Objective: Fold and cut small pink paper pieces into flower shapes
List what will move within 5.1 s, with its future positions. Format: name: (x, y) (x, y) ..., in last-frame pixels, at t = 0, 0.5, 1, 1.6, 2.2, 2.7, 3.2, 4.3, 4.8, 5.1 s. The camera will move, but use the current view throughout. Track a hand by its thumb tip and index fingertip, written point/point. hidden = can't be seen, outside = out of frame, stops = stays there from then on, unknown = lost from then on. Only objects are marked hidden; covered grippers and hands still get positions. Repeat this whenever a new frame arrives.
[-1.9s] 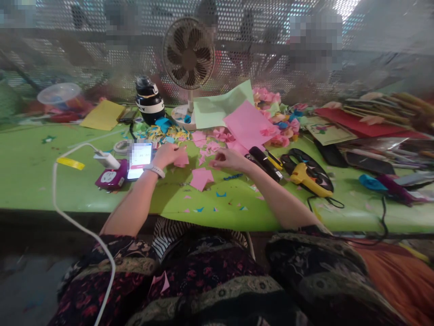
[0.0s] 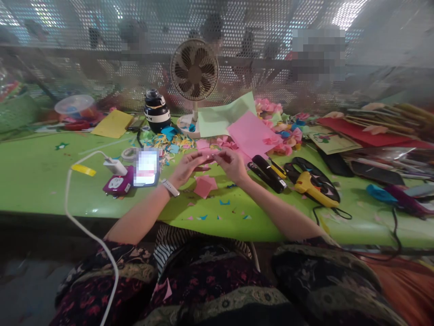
left hand: (208, 157)/(210, 155) (212, 161)/(211, 162) (211, 161)/(210, 163) (211, 160)/(210, 162) (211, 162)/(209, 165) (210, 161)/(207, 163) (211, 163)/(208, 165) (206, 153)/(204, 159) stops
right hand: (211, 155)/(214, 159) (211, 156)/(214, 161) (211, 157)/(214, 162) (213, 153)/(218, 154) (209, 159)/(216, 165) (211, 158)/(216, 163) (211, 160)/(218, 165) (205, 163)/(212, 168) stops

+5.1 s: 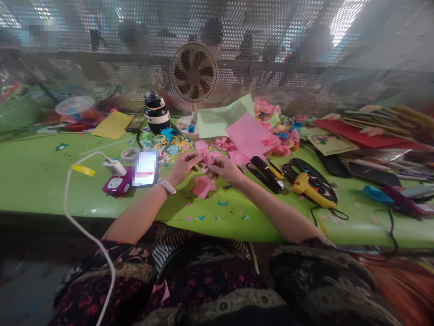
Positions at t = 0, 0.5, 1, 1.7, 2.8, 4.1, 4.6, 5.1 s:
right hand: (203, 167)/(208, 169) (206, 163)/(208, 169) (205, 162)/(208, 168) (207, 162)/(209, 167) (208, 166)/(205, 166) (209, 160)/(211, 160) stops

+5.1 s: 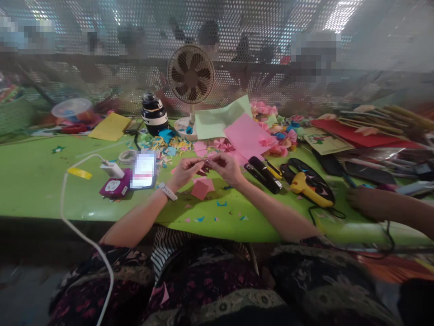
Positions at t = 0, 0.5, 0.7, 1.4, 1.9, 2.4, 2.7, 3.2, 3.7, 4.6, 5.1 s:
black-handled scissors: hidden hidden hidden hidden hidden (228, 166) (231, 167) (235, 162) (220, 160) (217, 174) (217, 173)
left hand: (207, 163)/(209, 166) (208, 164)/(208, 168) (208, 166)/(207, 170) (212, 168)/(209, 174) (211, 165)/(208, 168) (205, 160)/(204, 160) (206, 159)/(204, 160) (206, 159)/(205, 158) (203, 153)/(201, 156) (205, 156)/(202, 160) (206, 156)/(202, 160)
right hand: (207, 163)/(209, 163) (213, 155)/(217, 167) (208, 161)/(216, 171) (208, 160)/(216, 168) (211, 156)/(218, 167) (231, 170)/(235, 169) (235, 174)/(237, 169) (242, 169)/(245, 170) (213, 163)/(221, 162) (208, 177)/(217, 174) (208, 177)/(217, 175)

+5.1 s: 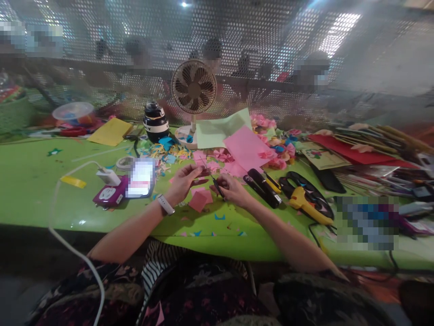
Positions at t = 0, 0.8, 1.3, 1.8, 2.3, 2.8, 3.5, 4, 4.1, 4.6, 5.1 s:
small folded pink paper piece: (205, 169) (205, 169) (205, 169) (205, 169) (204, 168) (205, 170) (200, 165) (200, 164) (199, 163) (198, 168) (209, 175)
black-handled scissors: (216, 185) (217, 185) (218, 183) (218, 183) (219, 183) (218, 183) (220, 176) (222, 176) (224, 176) (226, 183) hidden
left hand: (205, 168)/(201, 170) (207, 170)/(202, 174) (204, 167)/(202, 170) (206, 170)/(203, 172) (205, 168)/(202, 170) (207, 170)/(204, 172) (200, 162)/(200, 167) (199, 167)/(199, 160) (198, 166)/(197, 160) (202, 169)/(198, 168) (213, 176)/(209, 178)
right hand: (206, 188)/(216, 187) (208, 189)/(218, 187) (209, 188)/(220, 187) (210, 189)/(219, 188) (210, 189)/(220, 188) (210, 190)/(221, 188) (213, 183)/(224, 181) (224, 183)/(230, 181) (225, 183)/(230, 182) (227, 187)/(232, 185) (208, 184)/(208, 183)

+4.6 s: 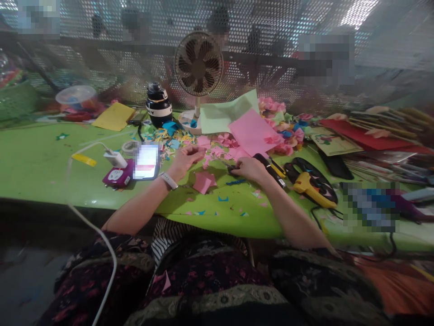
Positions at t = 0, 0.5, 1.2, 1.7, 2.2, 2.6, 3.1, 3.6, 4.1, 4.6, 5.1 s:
small folded pink paper piece: (202, 151) (214, 158) (220, 157) (219, 158) (220, 159) (220, 161) (219, 165) (220, 160) (222, 159) (221, 159) (228, 151)
small pink paper square: hidden (179, 165) (182, 165) (187, 159) (189, 150) (193, 151) (193, 146) (192, 147) (193, 144) (194, 152) (181, 141)
left hand: (207, 152)/(203, 152) (218, 159)/(214, 160) (183, 166)/(181, 157) (189, 165)/(186, 158) (187, 156)/(185, 151) (190, 154)/(190, 151) (195, 153)/(192, 147) (191, 154)/(191, 148) (194, 151)/(193, 148) (194, 154)/(197, 154) (176, 145)/(183, 144)
right hand: (231, 172)/(236, 170) (213, 166)/(212, 166) (220, 160)/(222, 162) (217, 163)/(221, 166) (219, 163)/(221, 166) (221, 167)/(218, 165) (220, 168)/(218, 170) (224, 165)/(222, 168) (224, 164)/(223, 167) (222, 164)/(220, 166) (228, 155)/(226, 156)

